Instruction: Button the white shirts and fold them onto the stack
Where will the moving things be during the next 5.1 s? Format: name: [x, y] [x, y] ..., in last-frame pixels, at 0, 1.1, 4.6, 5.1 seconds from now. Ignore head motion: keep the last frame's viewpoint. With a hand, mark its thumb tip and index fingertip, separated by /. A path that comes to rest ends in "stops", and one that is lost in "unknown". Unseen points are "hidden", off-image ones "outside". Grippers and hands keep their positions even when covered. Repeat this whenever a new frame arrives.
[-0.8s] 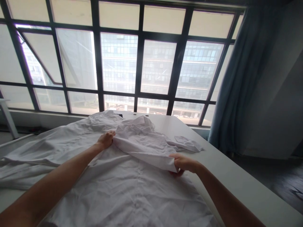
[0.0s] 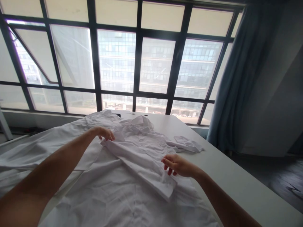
white button-up shirt: [140, 170] [139, 164] [140, 173] [141, 168]
left hand: [110, 137]/[112, 136] [119, 132]/[114, 134] unknown
right hand: [161, 162]/[161, 167] [158, 168]/[157, 158] [162, 163]/[163, 155] [193, 150]/[190, 146]

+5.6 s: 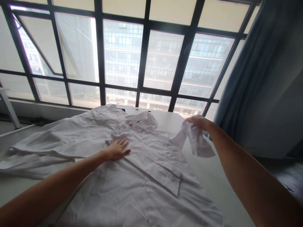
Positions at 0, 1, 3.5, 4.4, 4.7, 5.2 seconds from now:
white button-up shirt: [144, 164] [144, 167] [144, 151] [142, 150] [136, 152] [137, 153]
left hand: [130, 151]/[129, 143] [128, 144]/[129, 137] unknown
right hand: [182, 119]/[183, 121] [174, 148]/[172, 144] [167, 115]/[168, 115] [158, 135]/[160, 132] [158, 137]/[160, 133] [161, 135]/[162, 135]

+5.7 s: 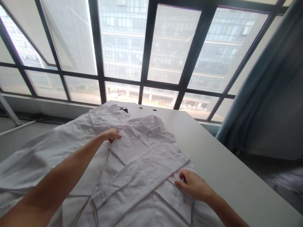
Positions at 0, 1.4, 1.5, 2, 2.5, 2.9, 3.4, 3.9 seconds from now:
left hand: [124, 139]/[119, 138] [109, 148]/[119, 141] [110, 150]/[120, 143] [123, 129]/[122, 131] [122, 141]/[118, 136] [114, 141]/[110, 146] [123, 131]/[121, 133] unknown
right hand: [176, 180]/[181, 180] [187, 174]/[186, 174] [186, 176]/[185, 173] [185, 174]/[182, 170] [178, 175]/[178, 167] [178, 179]/[175, 168] [178, 190]/[177, 170] [180, 151]/[180, 154]

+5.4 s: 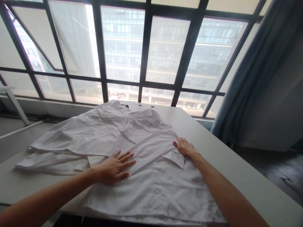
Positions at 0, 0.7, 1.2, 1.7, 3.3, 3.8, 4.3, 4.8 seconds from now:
left hand: [128, 176]/[136, 163] [121, 133]/[123, 130] [118, 132]/[122, 133] [124, 141]/[130, 135] [127, 122]/[124, 123] unknown
right hand: [174, 142]/[177, 138] [160, 146]/[159, 142] [169, 148]/[171, 141] [176, 145]/[175, 140] [173, 154]/[176, 155] [175, 155]/[177, 156] [174, 155]/[175, 156] [172, 157]/[174, 155]

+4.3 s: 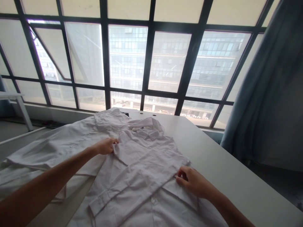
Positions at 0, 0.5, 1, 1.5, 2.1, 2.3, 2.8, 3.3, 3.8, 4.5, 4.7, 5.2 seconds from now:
white button-up shirt: [147, 173] [146, 177] [146, 175] [146, 177] [148, 177] [148, 177] [146, 173] [146, 175] [145, 180] [143, 181] [138, 182] [141, 176]
left hand: [111, 148]/[119, 144] [106, 145]/[110, 144] [107, 148]/[112, 144] [110, 149]/[116, 147] [109, 152]/[120, 150] [115, 147]/[116, 151] [122, 137]/[121, 138] [132, 144]/[131, 140] [116, 186]/[121, 175] [106, 196]/[109, 199] [112, 185]/[110, 186] [114, 219]/[130, 190]
right hand: [177, 179]/[179, 179] [174, 182]/[178, 178] [178, 171]/[182, 175] [196, 193]/[194, 187] [198, 195]/[195, 188] [184, 180]/[182, 176] [161, 186]/[161, 166] [160, 182]/[161, 165] [182, 163]/[180, 157] [183, 162]/[183, 159] [185, 163]/[185, 161] [165, 153]/[166, 147]

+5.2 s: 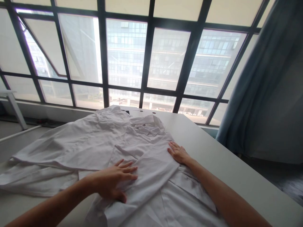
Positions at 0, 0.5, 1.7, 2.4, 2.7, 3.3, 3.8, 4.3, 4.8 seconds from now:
white button-up shirt: [151, 169] [149, 172] [149, 168] [148, 158] [147, 153] [147, 161] [148, 176] [157, 180] [162, 182]
left hand: [131, 206]/[141, 182] [137, 206]/[137, 213] [131, 134]/[127, 132] [128, 113]/[126, 113] unknown
right hand: [168, 148]/[168, 143] [168, 150]/[168, 145] [168, 140]/[169, 139] [176, 121]/[176, 121] [170, 117]/[174, 114] [180, 161]/[183, 155] [191, 177]/[193, 168] [213, 213]/[204, 203] [205, 207]/[191, 186]

